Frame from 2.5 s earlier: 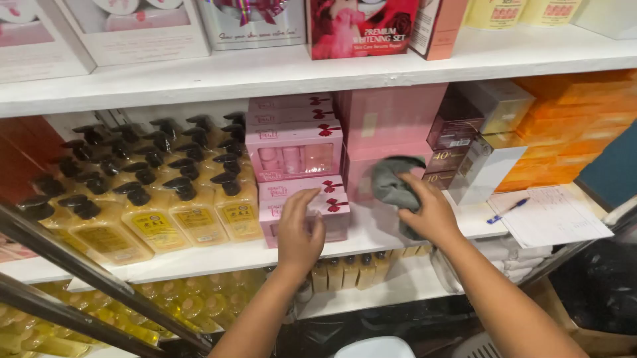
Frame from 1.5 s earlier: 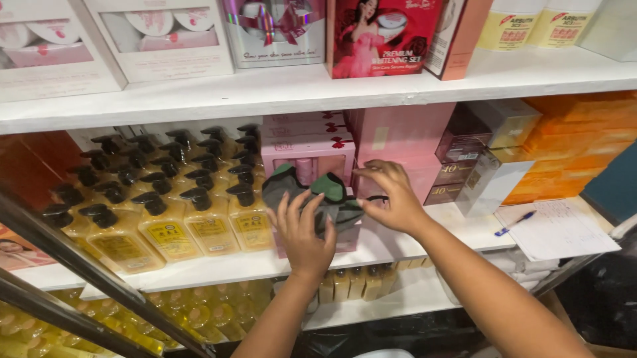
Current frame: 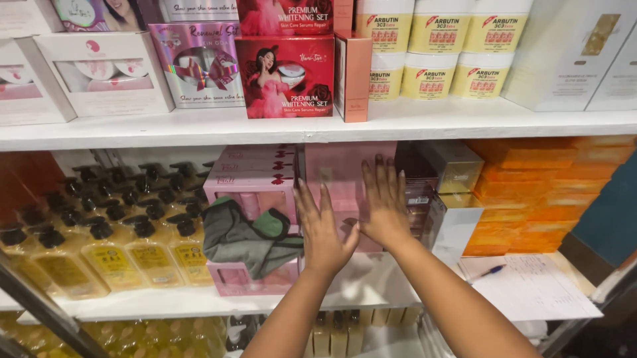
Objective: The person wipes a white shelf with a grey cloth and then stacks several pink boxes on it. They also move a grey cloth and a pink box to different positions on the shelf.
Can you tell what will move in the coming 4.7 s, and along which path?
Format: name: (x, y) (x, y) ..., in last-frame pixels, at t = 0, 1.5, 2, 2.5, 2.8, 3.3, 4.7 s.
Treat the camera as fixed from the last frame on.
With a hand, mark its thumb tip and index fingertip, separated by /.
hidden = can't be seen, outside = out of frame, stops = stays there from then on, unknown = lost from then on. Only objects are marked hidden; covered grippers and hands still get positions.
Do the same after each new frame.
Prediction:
flat pink box: (346, 177) (347, 198) (363, 242) (400, 270) (431, 260) (428, 252) (356, 333)
left hand: (357, 226)/(320, 184) (338, 209)/(314, 175) (351, 253)/(336, 224) (388, 281)/(378, 243) (412, 271)/(406, 236) (415, 262)/(390, 220) (343, 337)/(328, 306)
right hand: (350, 220)/(368, 162) (363, 197)/(365, 169) (396, 228)/(384, 212) (422, 278)/(416, 245) (444, 267)/(440, 237) (444, 262)/(439, 227) (379, 330)/(354, 297)

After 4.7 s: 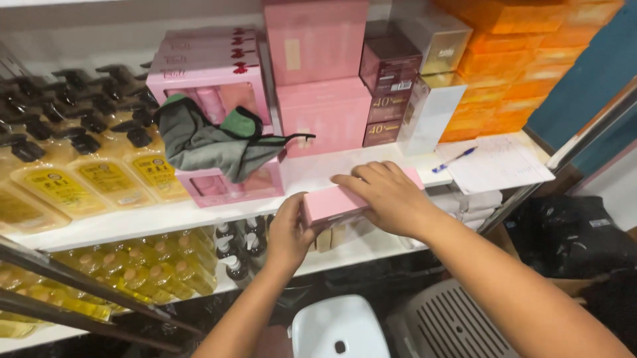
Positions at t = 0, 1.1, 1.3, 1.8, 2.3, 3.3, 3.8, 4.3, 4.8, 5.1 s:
flat pink box: (350, 201) (390, 226) (390, 219) (398, 216) stops
flat pink box: (324, 121) (324, 121) (324, 121) (324, 121) (324, 121) (317, 110) (319, 119) (341, 144) (403, 190) (420, 216)
left hand: (328, 223)/(308, 196) (388, 264)/(385, 244) (392, 260)/(385, 238) (402, 250)/(394, 233) (385, 226)/(389, 204) (325, 167)/(309, 132) (323, 166)/(303, 135) (343, 179)/(311, 134) (362, 221)/(367, 182) (375, 235)/(381, 205)
right hand: (367, 208)/(339, 177) (391, 241)/(406, 235) (389, 235)/(405, 228) (397, 233)/(407, 226) (387, 215)/(398, 205) (324, 126)/(332, 83) (346, 117)/(341, 87) (355, 145)/(364, 117) (416, 204)/(439, 181) (433, 236)/(457, 216)

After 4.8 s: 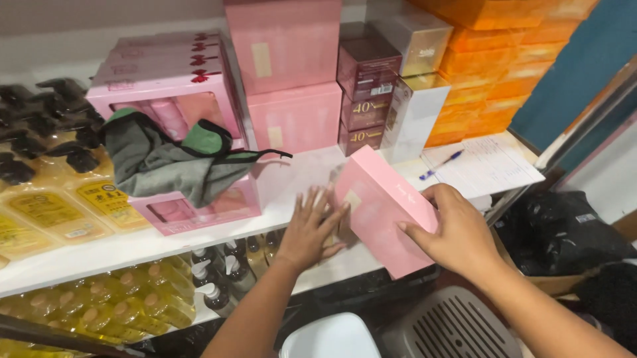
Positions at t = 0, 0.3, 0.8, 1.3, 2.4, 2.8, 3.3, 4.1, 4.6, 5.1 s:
flat pink box: (386, 212) (406, 240) (383, 265) (370, 241) (370, 229) (369, 234) (368, 241) stops
flat pink box: (285, 45) (285, 45) (285, 45) (285, 45) (285, 45) (285, 45) (285, 45) (270, 48) (279, 75) (309, 103)
left hand: (344, 246)/(346, 203) (359, 260)/(364, 228) (360, 293)/(363, 251) (367, 269)/(364, 242) (371, 262)/(377, 236) (327, 216)/(320, 192) (305, 186)/(269, 147) (302, 186)/(279, 144) (300, 186)/(274, 141) (302, 187)/(273, 143)
right hand: (400, 228)/(423, 201) (421, 263)/(446, 238) (389, 275)/(407, 262) (373, 258)/(385, 244) (378, 254)/(381, 236) (351, 223)/(355, 209) (281, 111)/(284, 50) (266, 74)/(273, 6) (284, 77)/(273, 32) (317, 105)/(311, 73)

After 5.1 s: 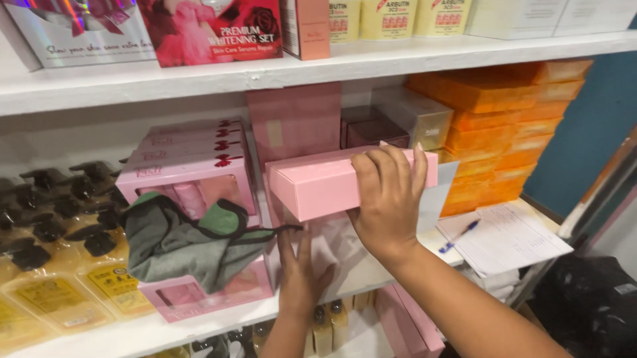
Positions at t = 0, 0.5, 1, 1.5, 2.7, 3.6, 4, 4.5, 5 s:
flat pink box: (348, 184) (401, 293) outside outside (394, 325) (373, 340) stops
flat pink box: (305, 200) (305, 200) (305, 200) (305, 200) (305, 200) (305, 200) (306, 193) (311, 205) (315, 233)
left hand: (334, 268)/(304, 223) (382, 335)/(348, 293) outside outside outside/(397, 333) (329, 288)/(288, 237) (332, 289)/(287, 232) (337, 281)/(292, 236) (338, 283)/(289, 238)
right hand: (361, 187)/(358, 158) (432, 332)/(469, 274) outside outside/(411, 356) outside/(418, 337) (319, 237)/(325, 191) (306, 215)/(316, 163) (322, 224)/(324, 182) (342, 230)/(332, 207)

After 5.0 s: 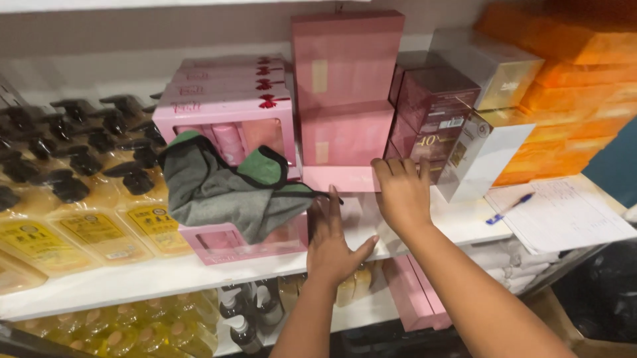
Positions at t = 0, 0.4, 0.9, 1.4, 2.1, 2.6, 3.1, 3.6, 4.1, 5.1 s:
flat pink box: (350, 187) (373, 198) (450, 259) (450, 322) (406, 299) (391, 286) (390, 279) stops
left hand: (377, 240)/(328, 189) (375, 249)/(342, 195) (379, 274)/(395, 244) (405, 349)/(406, 311) outside/(391, 315) (396, 346)/(393, 314) (377, 309)/(394, 312) (383, 311)/(380, 303) (386, 290)/(385, 258) (347, 202)/(326, 167)
right hand: (386, 186)/(377, 161) (405, 223)/(416, 186) (475, 279)/(515, 232) outside/(517, 357) (420, 332)/(429, 313) (397, 310)/(407, 293) (393, 301)/(400, 290) (390, 298)/(404, 285) (401, 267)/(420, 251) (337, 145)/(355, 101)

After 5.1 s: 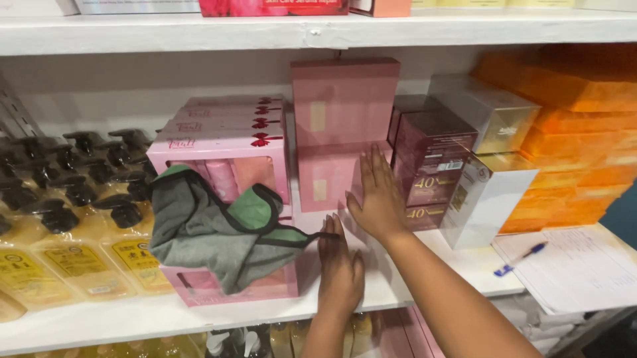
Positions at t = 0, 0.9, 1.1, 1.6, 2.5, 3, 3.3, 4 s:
flat pink box: (340, 179) (342, 182) (343, 177) (341, 180) (344, 193) (366, 208) (385, 227) (445, 337)
left hand: (357, 256)/(335, 218) (378, 265)/(320, 219) (377, 259)/(328, 225) (367, 247)/(310, 221) (371, 248)/(309, 214) (372, 255)/(328, 215) (392, 283)/(346, 246) outside/(377, 341)
right hand: (347, 196)/(365, 152) (329, 187)/(335, 139) (322, 170)/(335, 126) (338, 189)/(333, 140) (347, 194)/(343, 169) (370, 220)/(387, 180) (412, 265)/(443, 218) outside/(548, 355)

